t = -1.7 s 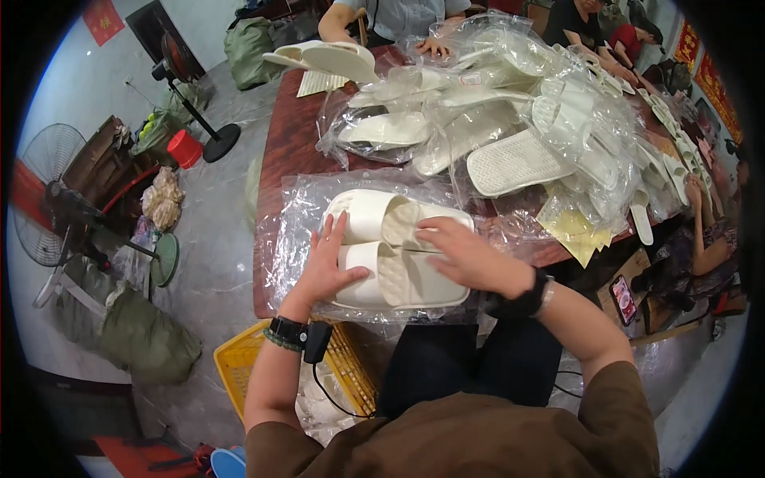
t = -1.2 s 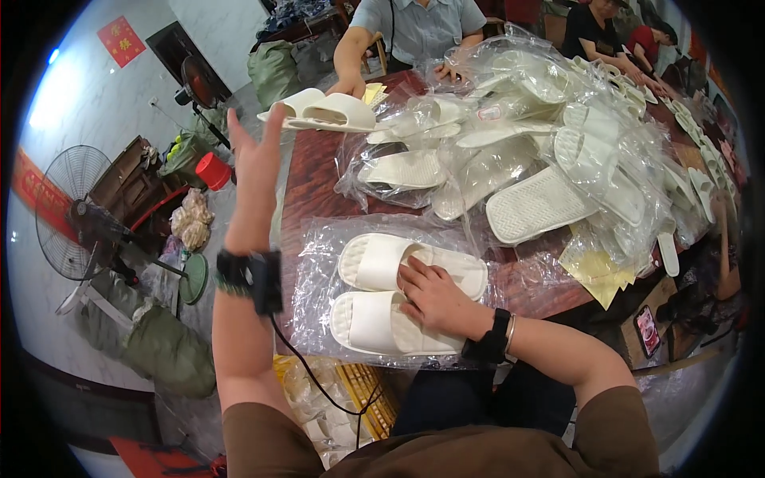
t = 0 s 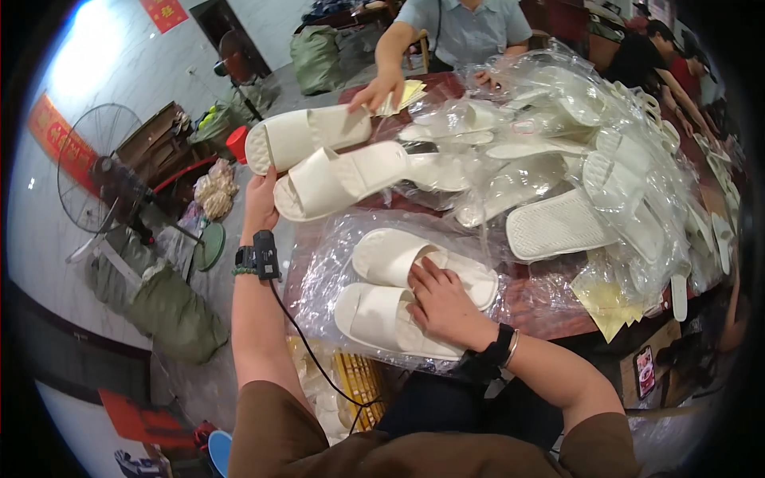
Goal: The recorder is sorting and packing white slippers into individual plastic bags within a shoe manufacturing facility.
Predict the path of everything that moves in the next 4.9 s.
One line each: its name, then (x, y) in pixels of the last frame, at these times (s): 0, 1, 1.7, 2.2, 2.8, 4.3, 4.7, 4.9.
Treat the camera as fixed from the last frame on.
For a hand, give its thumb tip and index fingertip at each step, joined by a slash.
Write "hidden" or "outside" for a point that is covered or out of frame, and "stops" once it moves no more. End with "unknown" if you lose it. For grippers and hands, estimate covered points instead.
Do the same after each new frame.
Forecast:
white slide slipper: (308, 134) (334, 196) (348, 170) (382, 176) (384, 152) (592, 247) (570, 262) (565, 264)
white slide slipper: (341, 179) (333, 266) (353, 243) (396, 250) (395, 243) (655, 313) (627, 304) (627, 310)
left hand: (273, 163)/(280, 156) (296, 192)/(311, 198) (306, 167)/(321, 168) (338, 184)/(354, 181) (343, 152)/(363, 151) (420, 294)/(435, 278) (511, 351)/(520, 296) (529, 366)/(534, 302)
right hand: (413, 309)/(411, 280) (421, 301)/(419, 272) (395, 244)/(404, 224) (460, 275)/(469, 253) (423, 229)/(410, 176) (577, 235)/(576, 210) (573, 242)/(572, 216) (566, 240)/(569, 214)

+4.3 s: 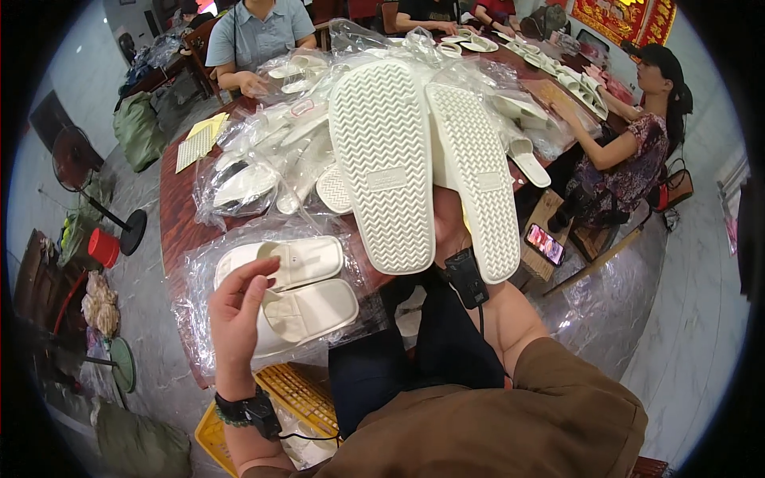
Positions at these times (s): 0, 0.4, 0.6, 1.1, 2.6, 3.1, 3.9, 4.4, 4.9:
white slide slipper: (382, 165) (365, 186) (362, 190) (377, 208) (334, 257) (346, 253) (306, 282) (306, 280) (297, 282)
white slide slipper: (478, 179) (442, 188) (445, 192) (453, 216) (296, 313) (317, 318) (271, 320) (270, 321) (263, 329)
left hand: (262, 279)/(268, 261) (353, 278)/(343, 236) (377, 282)/(355, 233) (389, 301)/(366, 252) (271, 345)/(293, 298) (307, 357)/(335, 307) (238, 331)/(266, 299) (235, 337)/(260, 305) (230, 357)/(245, 319)
right hand: (359, 162)/(351, 145) (357, 169)/(350, 151) (351, 171)/(348, 152) (378, 197)/(376, 177) (329, 324)/(332, 288) (349, 307)/(347, 286) (336, 290)/(334, 271) (356, 312)/(358, 307) (360, 330)/(356, 309)

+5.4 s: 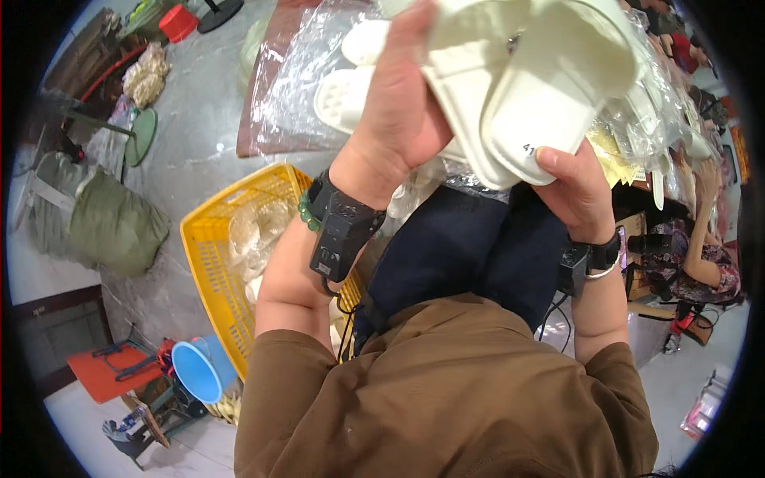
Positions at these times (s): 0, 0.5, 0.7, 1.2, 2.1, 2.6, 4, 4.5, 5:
white slide slipper: (559, 86) (665, 125) (690, 156) (685, 202) (636, 195) (635, 185) (655, 114) (652, 141) (674, 129)
white slide slipper: (469, 90) (614, 54) (647, 74) (648, 129) (607, 133) (604, 128) (581, 62) (603, 81) (624, 71)
bagged pair of white slippers: hidden hidden hidden hidden (283, 239) (308, 229) (318, 254) (160, 246) (233, 233)
left hand: (411, 4)/(476, 7) (278, 204)/(295, 229) (378, 199)/(387, 202) (401, 164)/(403, 161) (242, 282)/(249, 277) (267, 239)/(284, 235) (273, 215)/(292, 224) (100, 304)/(106, 285) (128, 242)/(150, 229)
right hand: (548, 148)/(521, 101) (634, 175)/(630, 131) (654, 205)/(653, 164) (644, 237)/(649, 204) (616, 230)/(616, 192) (612, 224)/(616, 183) (604, 160)/(608, 122) (613, 177)/(611, 139) (638, 164)/(636, 127)

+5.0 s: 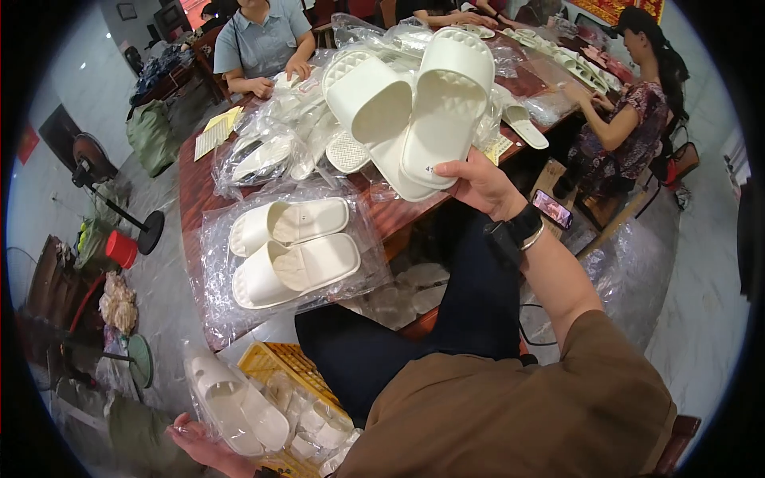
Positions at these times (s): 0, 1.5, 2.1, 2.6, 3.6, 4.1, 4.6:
white slide slipper: (446, 105) (469, 140) (416, 141) (427, 148) (258, 338) (302, 382) (292, 402)
white slide slipper: (374, 119) (417, 156) (388, 155) (387, 184) (228, 421) (289, 429) (305, 437)
bagged pair of white slippers: (237, 404) (284, 386) (355, 330) hidden hidden hidden hidden
left hand: (165, 429)/(178, 417) (203, 364)/(230, 373) (346, 365)/(339, 360) (335, 309)/(326, 299) (351, 412)/(333, 394) (329, 416)/(325, 402) (319, 438)/(328, 409)
right hand: (439, 168)/(423, 141) (465, 158)/(456, 136) (418, 136)/(399, 109) (441, 154)/(415, 135) (363, 380)/(330, 377) (338, 373)/(324, 377) (409, 342)/(402, 332)

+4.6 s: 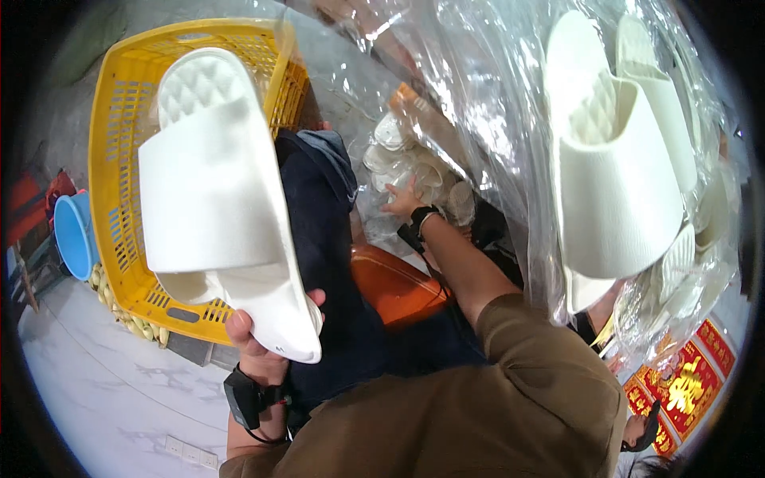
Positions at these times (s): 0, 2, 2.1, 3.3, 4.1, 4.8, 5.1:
white slide slipper: (227, 197) (147, 326) (155, 307) (104, 168) (91, 202) (60, 223) hidden
white slide slipper: (194, 287) (168, 369) (169, 357) (37, 284) (128, 292) (72, 312) hidden
bagged pair of white slippers: (412, 179) (426, 292) (427, 284) (542, 328) (287, 402) (405, 176) (403, 183)
left hand: (219, 328)/(265, 270) (191, 367)/(229, 320) (191, 356)/(230, 305) (150, 319)/(133, 228) (179, 289)/(200, 238) (95, 294)/(96, 232) (82, 334)/(84, 221)
right hand: (372, 218)/(378, 199) (502, 302)/(474, 274) (500, 299)/(475, 267) (566, 359)/(555, 338) (336, 435)/(325, 441) (424, 165)/(432, 145) (411, 194)/(414, 177)

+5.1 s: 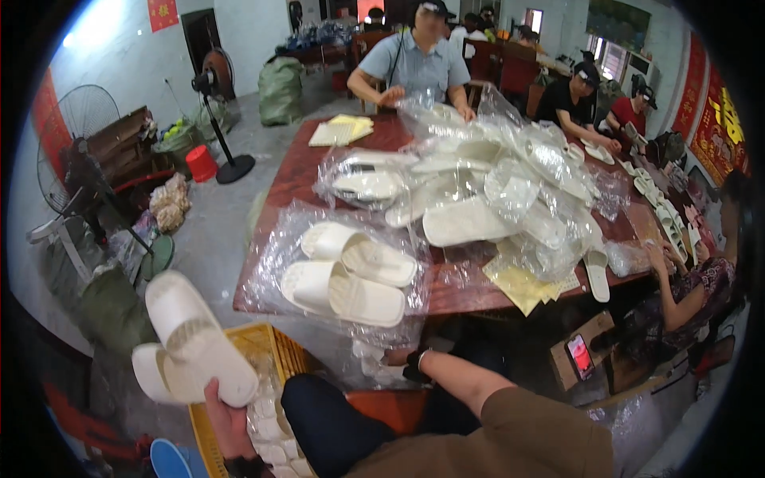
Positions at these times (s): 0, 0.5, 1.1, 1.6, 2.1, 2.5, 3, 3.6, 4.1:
white slide slipper: (200, 335) (370, 275) (531, 255) (463, 261) (345, 248) (340, 239) (397, 273) (370, 250) (375, 241)
white slide slipper: (167, 374) (263, 298) (461, 271) (387, 268) (303, 320) (287, 287) (339, 288) (327, 272) (327, 272)
left hand: (211, 379)/(215, 363) (350, 341)/(339, 311) (492, 338)/(483, 306) (421, 315)/(416, 294) (304, 322)/(298, 311) (282, 291)/(284, 281) (340, 301)/(341, 293) (332, 321)/(328, 315) (346, 264)/(326, 214)
right hand: (387, 363)/(386, 354) (418, 361)/(397, 330) (540, 293)/(531, 270) (469, 294)/(455, 272) (359, 252)/(353, 238) (352, 243)/(345, 232) (420, 284)/(405, 271) (382, 250)/(376, 252) (390, 230)/(387, 234)

